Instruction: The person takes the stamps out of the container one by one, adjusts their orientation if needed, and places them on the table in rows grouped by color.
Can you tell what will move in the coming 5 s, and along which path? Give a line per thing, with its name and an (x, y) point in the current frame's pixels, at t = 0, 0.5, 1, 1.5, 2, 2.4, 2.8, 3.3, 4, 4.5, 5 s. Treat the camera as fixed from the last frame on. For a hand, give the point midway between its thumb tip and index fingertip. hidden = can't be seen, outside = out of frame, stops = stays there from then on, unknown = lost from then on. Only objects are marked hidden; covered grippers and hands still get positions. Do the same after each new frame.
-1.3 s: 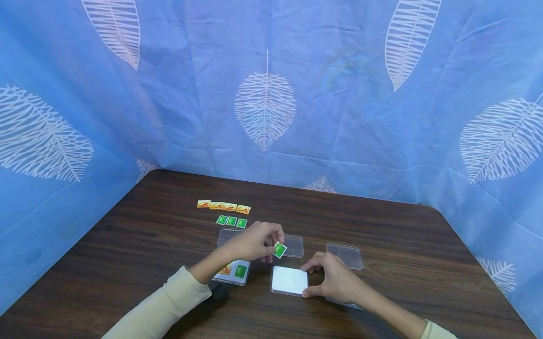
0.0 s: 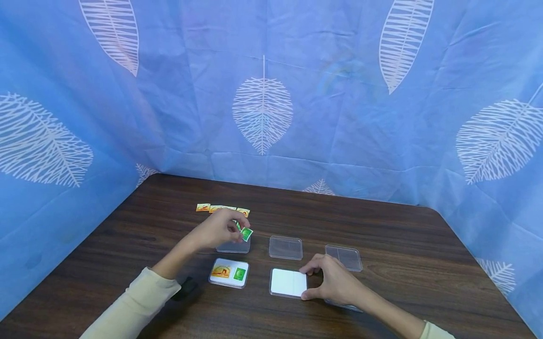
green stamp: (246, 234) (240, 230) (230, 225) (219, 224) (213, 221) stops
left hand: (250, 233) (244, 230) (234, 224) (223, 222) (218, 220) (213, 217) (212, 217) (212, 216) (215, 217) stops

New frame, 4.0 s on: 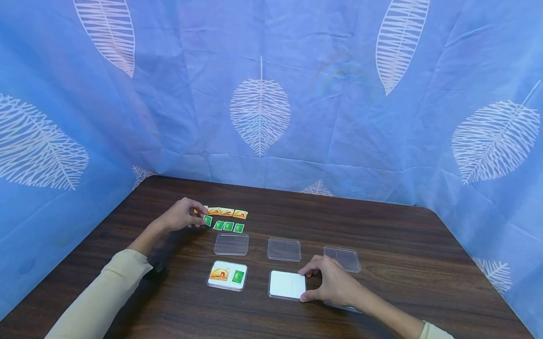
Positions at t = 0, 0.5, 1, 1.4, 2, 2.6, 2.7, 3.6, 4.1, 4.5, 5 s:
left hand: (213, 219) (216, 219) (215, 220) (215, 220) (216, 219) (223, 216) (227, 217) (239, 222) (241, 222) (244, 224) (243, 227)
right hand: (304, 288) (304, 288) (304, 289) (304, 288) (304, 288) (304, 288) (304, 289) (248, 268) (245, 278) stops

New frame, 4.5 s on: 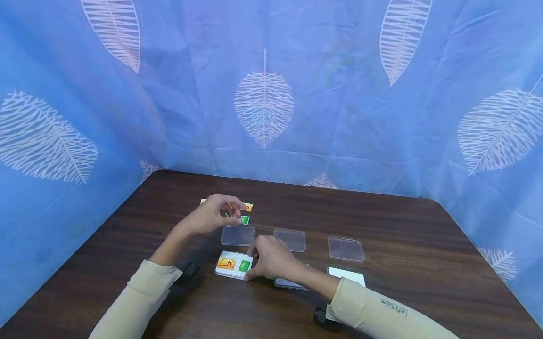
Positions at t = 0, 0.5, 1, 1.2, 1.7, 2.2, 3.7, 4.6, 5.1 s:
yellow-orange stamp: (226, 264) (226, 264) (226, 264) (226, 264) (226, 264) (226, 264) (227, 264) (225, 253) (227, 247)
left hand: (250, 216) (249, 219) (249, 220) (251, 227) (250, 246) (240, 258) (238, 260) (234, 246) (236, 246)

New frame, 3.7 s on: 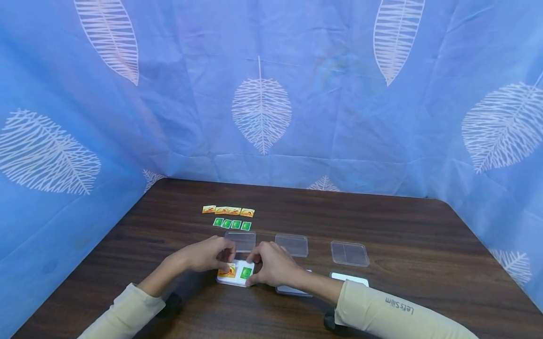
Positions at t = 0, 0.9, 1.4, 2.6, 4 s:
yellow-orange stamp: (227, 270) (224, 259) (227, 253) (224, 246) (223, 243)
left hand: (238, 266) (234, 253) (235, 252) (230, 243) (230, 243)

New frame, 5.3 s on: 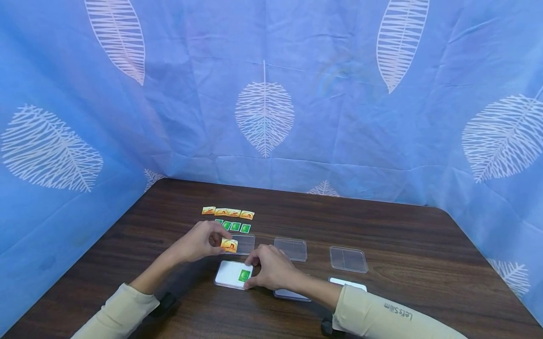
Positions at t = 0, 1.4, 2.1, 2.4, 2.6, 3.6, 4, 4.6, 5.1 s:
yellow-orange stamp: (229, 246) (225, 240) (217, 236) (215, 233) (214, 232) (207, 227) (207, 225) (203, 223) (202, 221)
left hand: (235, 246) (228, 244) (221, 236) (218, 232) (217, 232) (210, 227) (211, 226) (207, 225) (207, 223)

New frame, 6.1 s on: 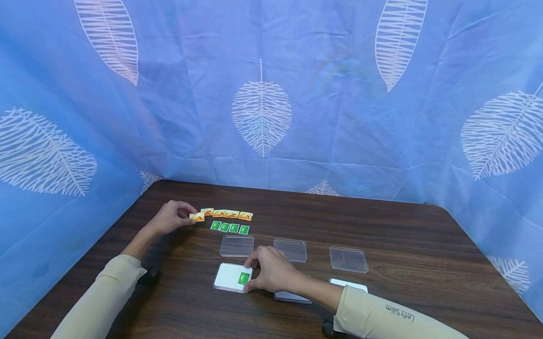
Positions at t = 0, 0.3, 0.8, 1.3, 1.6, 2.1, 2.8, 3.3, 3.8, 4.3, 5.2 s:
left hand: (201, 219) (201, 217) (199, 214) (198, 213) (197, 213) (196, 214) (196, 212) (195, 210) (196, 210) (201, 208) (219, 226)

